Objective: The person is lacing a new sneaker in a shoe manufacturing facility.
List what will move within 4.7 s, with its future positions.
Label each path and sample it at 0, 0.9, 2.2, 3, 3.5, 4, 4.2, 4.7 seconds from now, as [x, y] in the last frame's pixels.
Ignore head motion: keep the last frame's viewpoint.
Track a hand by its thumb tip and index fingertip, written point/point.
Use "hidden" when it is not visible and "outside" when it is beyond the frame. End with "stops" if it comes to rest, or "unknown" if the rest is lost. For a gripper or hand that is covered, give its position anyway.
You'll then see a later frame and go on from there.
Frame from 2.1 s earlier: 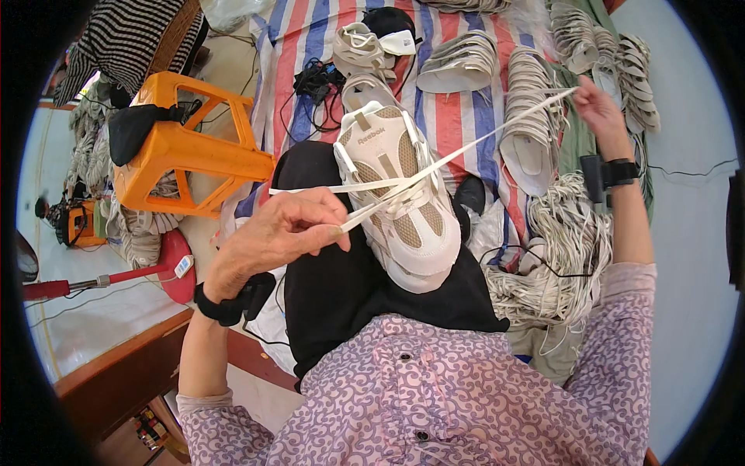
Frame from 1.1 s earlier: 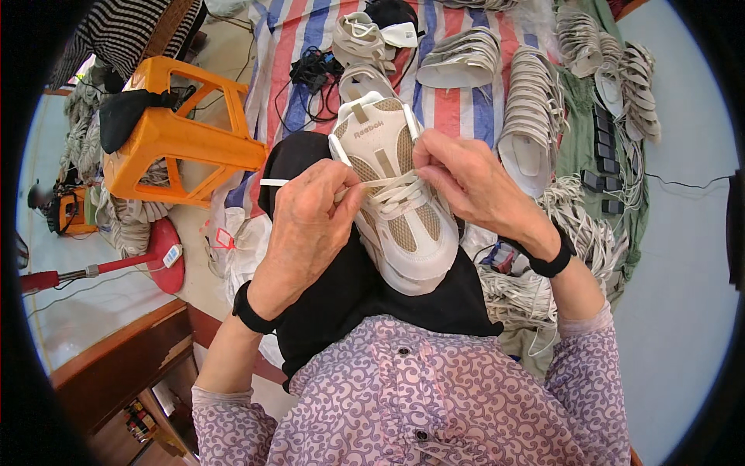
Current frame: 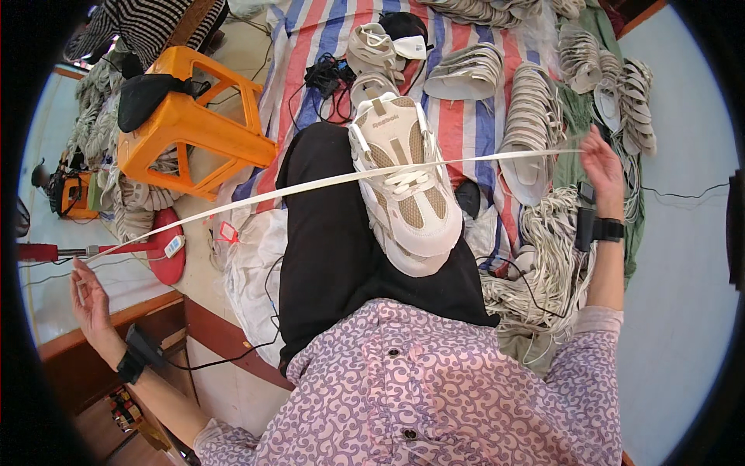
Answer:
white and beige sneaker upper: [404, 181] [404, 180] [407, 199] [407, 199] [414, 189] [404, 186] [404, 186] [398, 172]
white flat shoelace: [405, 176] [401, 177] [389, 190] [394, 190] [417, 175] [409, 174] [409, 175] [397, 169]
left hand: [76, 282]/[77, 261] [343, 158]/[351, 158] [368, 180]/[369, 195] [370, 182]/[368, 155] [404, 150]/[399, 148] [417, 144]/[415, 145] [416, 151]/[415, 153] [316, 112]/[314, 116]
right hand: [597, 139]/[590, 125] [502, 167]/[498, 170] [386, 167]/[384, 165] [387, 184]/[385, 178] [453, 151]/[457, 152] [438, 158]/[441, 161] [437, 159]/[442, 163] [503, 117]/[508, 124]

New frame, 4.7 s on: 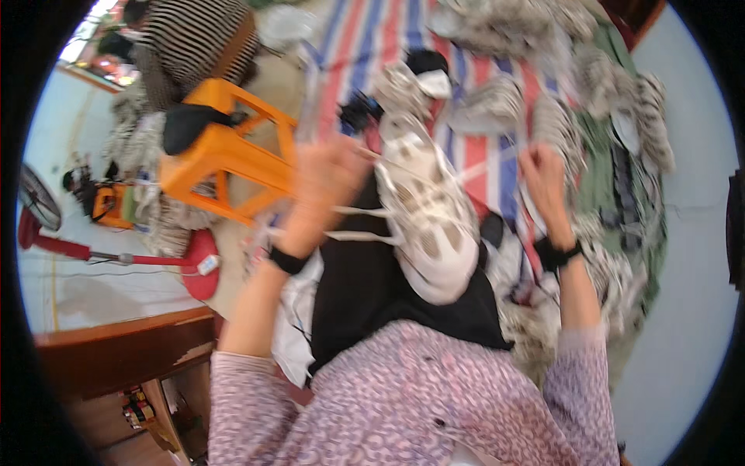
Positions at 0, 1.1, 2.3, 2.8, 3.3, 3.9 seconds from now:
left hand: [354, 155]/[353, 157] [231, 199]/[234, 199] [398, 232]/[400, 247] [386, 232]/[393, 229] [428, 196]/[432, 181] [254, 127]/[277, 122]
right hand: [524, 156]/[528, 161] [450, 202]/[451, 202] [452, 193]/[455, 193] [568, 126]/[560, 120] [618, 69]/[611, 61] [447, 180]/[443, 171]

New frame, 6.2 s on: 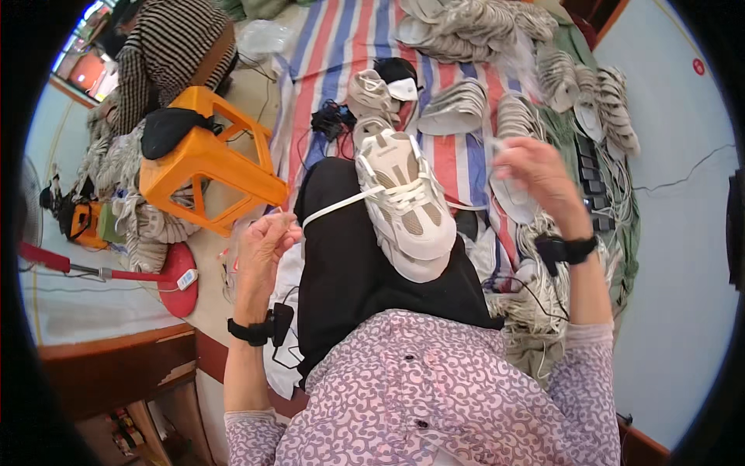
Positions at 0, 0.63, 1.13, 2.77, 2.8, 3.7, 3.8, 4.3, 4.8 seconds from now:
white and beige sneaker upper: [405, 202] [418, 213] [419, 214] [416, 213] [416, 214] [413, 206] stops
white flat shoelace: [403, 193] [418, 208] [419, 209] [415, 209] [416, 210] [401, 200] [401, 200] [405, 198] [415, 202]
left hand: [280, 213]/[294, 215] [340, 241]/[352, 241] [339, 242]/[351, 243] [324, 241]/[335, 242] [324, 241]/[335, 243] [412, 204]/[426, 199] [413, 208]/[427, 203] [375, 166]/[387, 163] [174, 197]/[180, 181]
right hand: [528, 155]/[518, 147] [456, 200]/[458, 203] [463, 207]/[466, 212] [433, 190]/[434, 190] [432, 190]/[433, 190] [412, 196]/[401, 196] [414, 195]/[403, 195] [409, 216]/[404, 202] [556, 147]/[541, 143]

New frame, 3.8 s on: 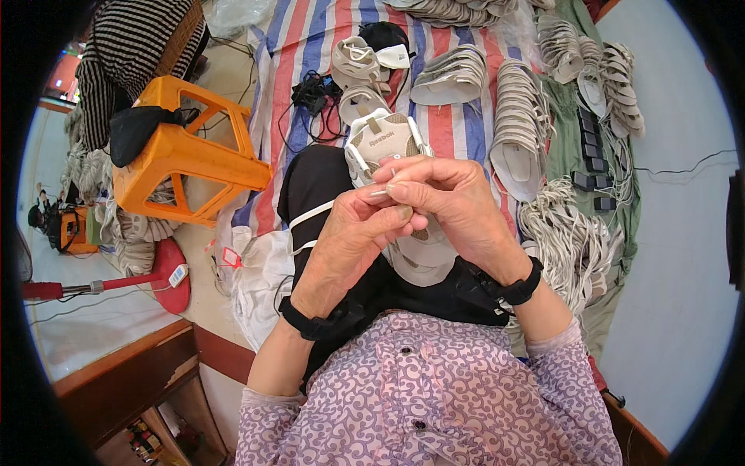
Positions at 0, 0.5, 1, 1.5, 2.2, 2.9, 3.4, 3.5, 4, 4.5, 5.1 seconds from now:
white flat shoelace: [388, 191] [392, 188] [404, 192] [405, 193] [401, 186] [401, 185] [392, 196] [391, 197] [392, 199] [403, 185] [403, 193]
left hand: [402, 201]/[419, 191] [351, 154]/[367, 147] [136, 209]/[141, 188] [95, 333]/[93, 323] [316, 174]/[323, 174] [349, 182]/[356, 191] [365, 194]/[365, 204] [366, 192]/[362, 204] [361, 188]/[359, 200] [370, 154]/[372, 151] [407, 160]/[407, 155]
right hand: [402, 185]/[389, 184] [397, 209]/[391, 189] [570, 123]/[552, 116] [649, 154]/[645, 145] [446, 159]/[440, 156] [425, 155]/[424, 156] [382, 175]/[378, 170] [384, 175]/[378, 168] [381, 180]/[379, 178] [446, 121]/[447, 112] [422, 163]/[423, 165]

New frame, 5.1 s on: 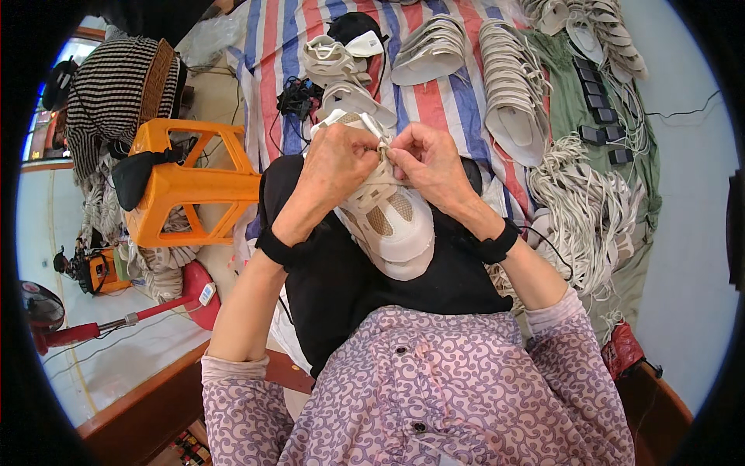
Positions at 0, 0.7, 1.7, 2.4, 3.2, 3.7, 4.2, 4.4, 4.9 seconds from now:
white and beige sneaker upper: [381, 196] [378, 194] [365, 192] [367, 186] [369, 186] [372, 187] [382, 186] [376, 184] [367, 187]
white flat shoelace: [376, 186] [373, 182] [356, 179] [377, 170] [362, 174] [366, 172] [375, 172] [365, 171] [360, 173]
left hand: [371, 153]/[373, 146] [364, 148]/[364, 145] [236, 171]/[241, 169] [145, 259]/[147, 259] [341, 180]/[333, 177] [326, 172]/[323, 186] [329, 169]/[330, 153] [333, 166]/[327, 159] [324, 172]/[318, 171]
right hand: [391, 152]/[393, 153] [389, 145]/[384, 133] [382, 166]/[374, 161] [381, 154]/[373, 145] [374, 142]/[376, 144] [473, 43]/[464, 39] outside [441, 75]/[432, 61] [389, 146]/[375, 137]

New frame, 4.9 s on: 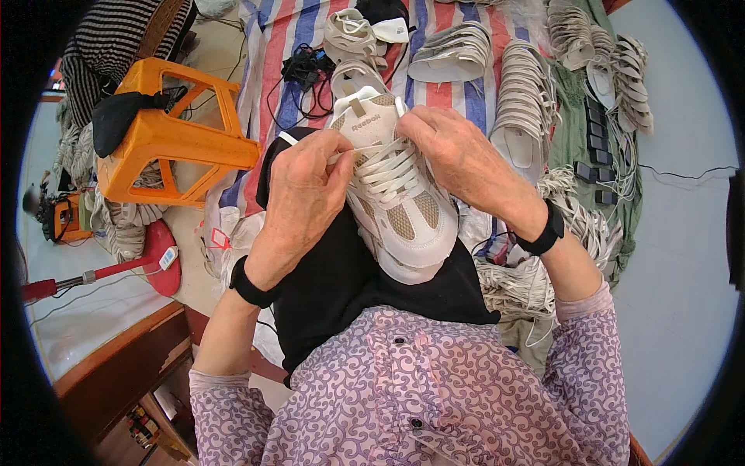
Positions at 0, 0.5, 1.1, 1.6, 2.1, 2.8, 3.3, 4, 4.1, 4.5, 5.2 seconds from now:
white and beige sneaker upper: [392, 183] [391, 182] [389, 194] [398, 186] [402, 190] [400, 178] [393, 184] [394, 187] [389, 185] [388, 183] [375, 176]
white flat shoelace: [388, 167] [386, 165] [386, 174] [406, 150] [396, 172] [408, 153] [393, 165] [364, 171] [364, 168] [359, 169] [316, 234]
left hand: [348, 156]/[342, 153] [305, 169]/[306, 189] [327, 123]/[335, 118] [397, 148]/[392, 154] [69, 150]/[74, 124] [106, 282]/[106, 272] [112, 295]/[112, 285] [168, 278]/[162, 272] [180, 272]/[177, 262] [230, 229]/[239, 223] [333, 185]/[344, 193]
right hand: [423, 145]/[413, 132] [447, 141]/[436, 133] [564, 47]/[524, 23] [660, 152]/[656, 140] [532, 115]/[527, 113] [480, 113]/[475, 103] [415, 134]/[418, 135] [407, 145]/[404, 139] [406, 145]/[399, 140] [396, 163]/[393, 158] [342, 346]/[313, 334]

